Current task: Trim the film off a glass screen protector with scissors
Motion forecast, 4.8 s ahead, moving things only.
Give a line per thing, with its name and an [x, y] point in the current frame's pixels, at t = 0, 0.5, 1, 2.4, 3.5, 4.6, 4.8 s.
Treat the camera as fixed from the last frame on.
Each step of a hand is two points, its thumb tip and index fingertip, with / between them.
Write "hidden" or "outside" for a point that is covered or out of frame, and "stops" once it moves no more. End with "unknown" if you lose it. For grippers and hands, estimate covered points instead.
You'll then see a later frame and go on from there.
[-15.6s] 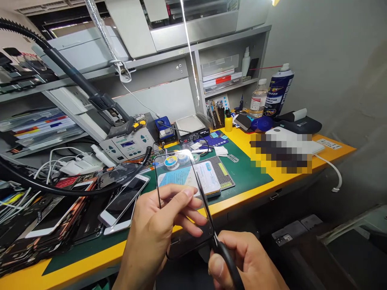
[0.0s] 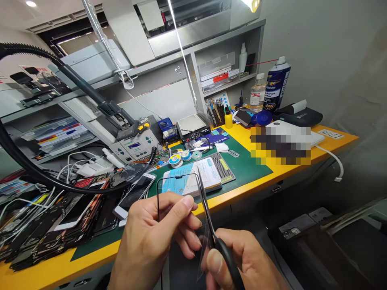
black-bordered glass screen protector: [180, 232] [180, 234] [186, 233] [203, 213] [212, 186] [221, 174] [223, 172]
black-handled scissors: hidden hidden [215, 228] [231, 201] [234, 172] [242, 158] [245, 152]
left hand: [197, 199]/[198, 212] [196, 200]/[196, 216] [203, 201]/[202, 220] [216, 185]/[215, 206] [225, 166]/[223, 183] [232, 153]/[230, 171] [234, 151]/[232, 168]

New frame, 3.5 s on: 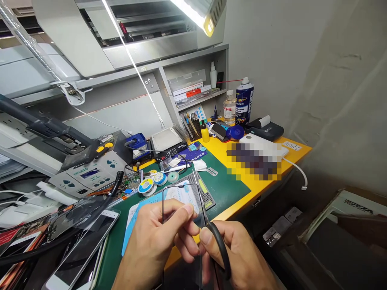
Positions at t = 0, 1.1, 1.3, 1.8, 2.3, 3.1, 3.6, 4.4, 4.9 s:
black-bordered glass screen protector: [183, 238] [195, 215] [198, 212] [198, 206] [167, 194] [80, 283] [101, 278] [107, 279] [111, 280]
black-handled scissors: [207, 221] [213, 200] [216, 192] [218, 184] [231, 167] [232, 170] stops
thin clear film strip: hidden hidden hidden hidden [211, 222] [211, 222] [211, 222] [212, 202] [223, 183]
left hand: [198, 205]/[198, 227] [207, 184]/[206, 207] [208, 181]/[209, 202] [206, 174]/[205, 190] [169, 177]/[176, 179] [73, 255]/[97, 247] [97, 257]/[119, 243] unknown
right hand: [199, 229]/[200, 258] [205, 202]/[204, 231] [209, 194]/[208, 224] [212, 181]/[211, 202] [225, 175]/[245, 182] [234, 175]/[238, 170] [231, 177]/[233, 168] [213, 225]/[216, 237] [226, 201]/[231, 208]

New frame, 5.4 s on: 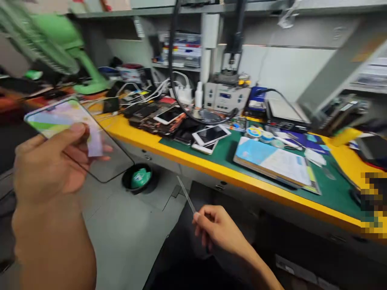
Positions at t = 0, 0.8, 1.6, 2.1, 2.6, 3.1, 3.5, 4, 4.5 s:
black-bordered glass screen protector: [82, 140] [36, 229] [202, 170] [288, 170] [320, 162] [322, 161] [319, 161] [301, 151] [317, 151]
left hand: [55, 134]/[64, 137] [35, 211]/[46, 216] [216, 156]/[214, 165] [306, 160]/[297, 166] [339, 151]/[333, 157] [346, 153]/[333, 158] [346, 152]/[328, 158] [326, 140]/[315, 144] [348, 142]/[329, 148]
right hand: [192, 213]/[196, 228] [126, 178]/[129, 177] [232, 166]/[218, 166] [318, 176]/[303, 183] [368, 170]/[343, 181] [351, 165]/[334, 174] [345, 160]/[341, 176] [347, 185]/[319, 185] [327, 183]/[320, 199]

